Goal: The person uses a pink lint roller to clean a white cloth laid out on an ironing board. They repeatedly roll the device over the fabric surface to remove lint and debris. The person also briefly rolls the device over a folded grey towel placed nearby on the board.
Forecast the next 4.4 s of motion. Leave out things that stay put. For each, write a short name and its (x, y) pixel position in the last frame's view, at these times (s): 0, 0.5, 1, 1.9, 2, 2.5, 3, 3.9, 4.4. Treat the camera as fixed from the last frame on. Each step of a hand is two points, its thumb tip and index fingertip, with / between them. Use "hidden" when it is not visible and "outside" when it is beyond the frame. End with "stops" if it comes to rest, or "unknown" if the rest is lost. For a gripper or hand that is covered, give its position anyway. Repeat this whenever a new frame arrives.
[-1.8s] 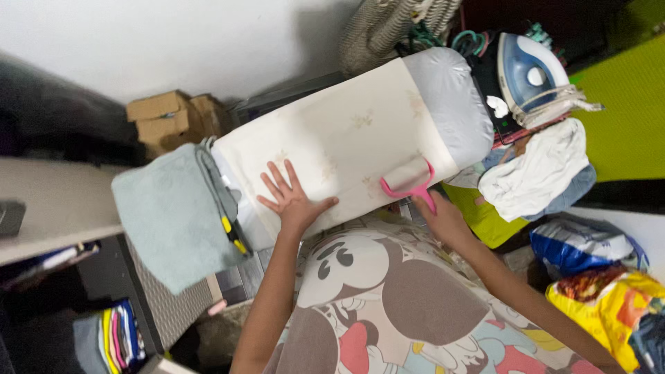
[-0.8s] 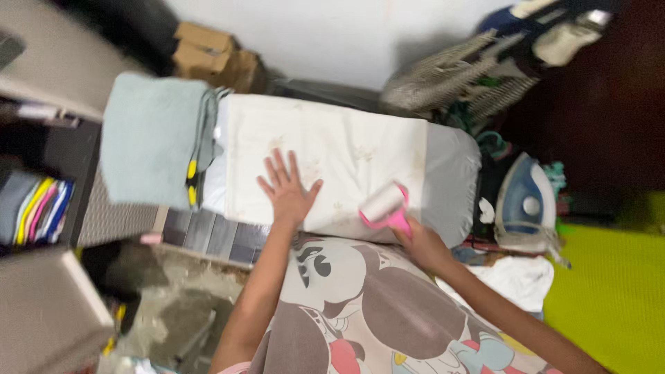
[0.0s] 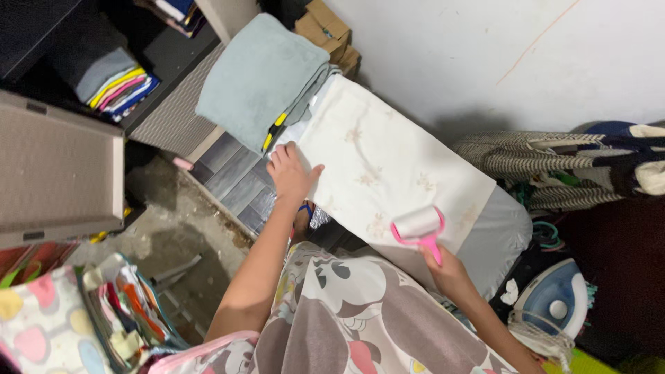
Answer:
pink lint roller: (420, 231) (372, 114) (358, 208) (345, 175) (345, 140) (345, 169) (332, 84) (326, 81) (342, 195)
white floral cloth: (389, 168) (384, 181) (377, 168) (372, 165) (376, 162) (380, 162) (375, 166) (371, 156) (354, 157)
left hand: (323, 169)/(292, 143) (309, 137)/(304, 139) (296, 129)/(296, 135) (294, 129)/(294, 136) (296, 128)/(296, 135) (302, 130)/(299, 137) (301, 129)/(298, 137) (298, 126)/(294, 135) (284, 127)/(283, 134)
right hand: (422, 245)/(424, 249) (367, 127)/(373, 145) (354, 216)/(363, 230) (340, 186)/(351, 198) (342, 151)/(351, 169) (339, 180)/(354, 189) (327, 96)/(334, 118) (320, 95)/(329, 117) (339, 207)/(352, 215)

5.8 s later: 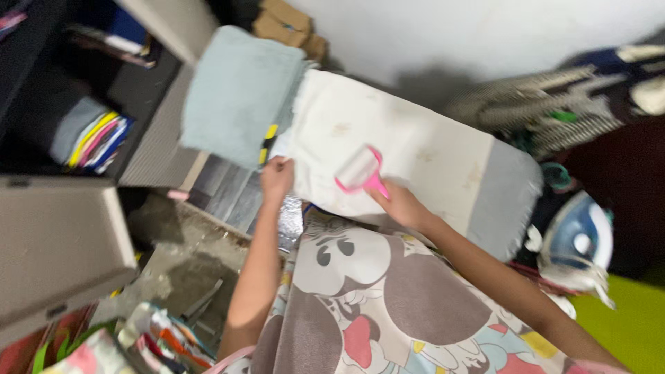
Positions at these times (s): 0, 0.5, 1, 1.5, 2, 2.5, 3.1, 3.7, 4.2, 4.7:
pink lint roller: (362, 173) (480, 196) (487, 223) (450, 140) (459, 239) (448, 190) (470, 126) (470, 219) (486, 187) (540, 145)
white floral cloth: (387, 156) (406, 166) (434, 164) (434, 164) (434, 164) (434, 164) (434, 164) (423, 157) (425, 169) (427, 176)
left hand: (291, 159)/(287, 160) (320, 148)/(315, 154) (363, 185)/(352, 146) (407, 224)/(392, 173) (407, 226)/(392, 173) (410, 218)/(404, 160) (405, 215)/(403, 156) (335, 174)/(308, 137) (310, 163)/(299, 162) (339, 106)/(331, 106)
right hand: (367, 189)/(372, 186) (461, 216)/(473, 214) (482, 245)/(491, 242) (448, 156)/(455, 158) (462, 255)/(466, 259) (449, 204)/(458, 201) (465, 135)/(461, 150) (454, 235)/(455, 238) (472, 209)/(481, 195) (513, 162)/(519, 164)

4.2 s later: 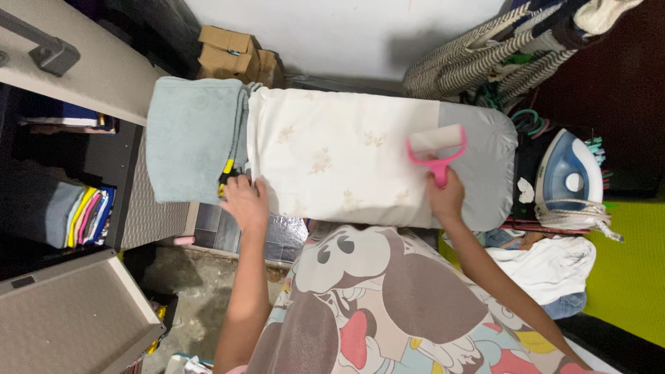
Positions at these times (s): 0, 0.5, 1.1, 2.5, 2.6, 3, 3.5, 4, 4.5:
pink lint roller: (436, 149) (481, 88) (466, 148) (285, 117) (295, 125) (363, 195) (315, 156) (304, 149) (396, 197)
white floral cloth: (343, 158) (361, 160) (360, 160) (359, 154) (361, 155) (362, 154) (363, 150) (365, 151) (350, 143)
left hand: (259, 179)/(248, 181) (270, 114)/(264, 116) (271, 171)/(263, 176) (269, 174)/(264, 177) (270, 175)/(265, 178) (271, 173)/(266, 178) (269, 172)/(264, 177) (271, 172)/(265, 176) (260, 193)/(254, 197)
right hand: (430, 175)/(434, 158) (461, 114)/(468, 113) (448, 173)/(456, 167) (289, 132)/(305, 143) (295, 139)/(312, 147) (367, 211)/(375, 211) (317, 169)/(335, 180) (306, 165)/(324, 175) (399, 211)/(414, 213)

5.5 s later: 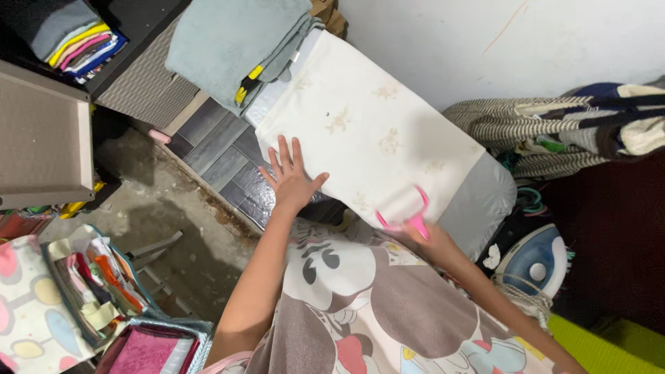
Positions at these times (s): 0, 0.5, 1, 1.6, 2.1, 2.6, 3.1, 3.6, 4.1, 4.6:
pink lint roller: (404, 211) (356, 161) (366, 120) (334, 177) (373, 117) (380, 125) (381, 191) (436, 120) (398, 210) (424, 165)
left hand: (329, 179)/(293, 140) (316, 182)/(318, 120) (309, 170)/(329, 106) (296, 148)/(320, 93) (303, 145)/(325, 93) (304, 141)/(327, 88) (314, 143)/(322, 85) (343, 176)/(368, 118) (349, 188)/(370, 124) (338, 153)/(316, 96)
right hand: (406, 225)/(410, 235) (353, 176)/(357, 183) (355, 130)/(354, 156) (327, 181)/(321, 198) (362, 122)/(352, 149) (371, 131)/(356, 159) (369, 195)/(365, 210) (427, 120)/(418, 144) (392, 221)/(387, 232) (417, 177)/(410, 189)

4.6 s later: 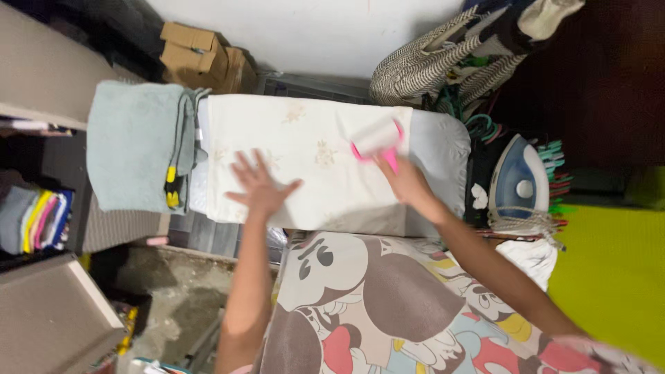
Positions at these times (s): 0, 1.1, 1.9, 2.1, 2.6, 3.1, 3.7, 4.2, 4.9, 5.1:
pink lint roller: (379, 144) (370, 200) (316, 202) (316, 207) (218, 142) (233, 151) (264, 198) (210, 131) (211, 127) (258, 176)
white floral cloth: (309, 162) (309, 162) (299, 161) (300, 160) (309, 155) (310, 152) (308, 155) (309, 148) (310, 153) (303, 154)
left hand: (302, 184)/(253, 150) (259, 185)/(203, 181) (215, 173)/(186, 167) (215, 173)/(193, 172) (211, 162)/(212, 169) (216, 163)/(212, 169) (213, 167)/(213, 174) (211, 163)/(212, 167) (212, 166)/(208, 167) (206, 173)/(202, 174)
right hand: (379, 160)/(383, 171) (372, 216)/(391, 225) (316, 219)/(333, 226) (315, 221)/(336, 230) (220, 155)/(245, 172) (233, 164)/(267, 189) (258, 213)/(285, 226) (209, 143)/(245, 166) (210, 143)/(237, 163) (258, 191)/(278, 198)

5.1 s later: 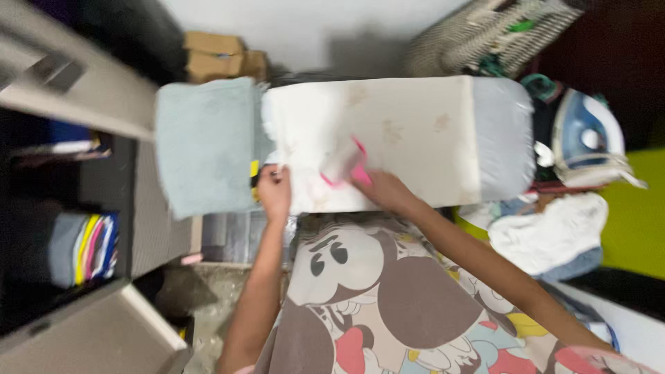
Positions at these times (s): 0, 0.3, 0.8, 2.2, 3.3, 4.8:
pink lint roller: (346, 166) (471, 162) (471, 96) (478, 94) (295, 152) (296, 148)
white floral cloth: (376, 143) (362, 141) (359, 137) (376, 137) (366, 136) (364, 140)
left hand: (285, 168)/(279, 170) (279, 166)/(274, 171) (278, 136)/(274, 140) (281, 148)/(277, 152) (271, 168)/(270, 173) (272, 173)/(269, 178)
right hand: (351, 180)/(365, 187) (458, 188)/(465, 191) (453, 117)/(467, 116) (464, 113)/(469, 114) (300, 164)/(313, 162) (297, 159)/(317, 161)

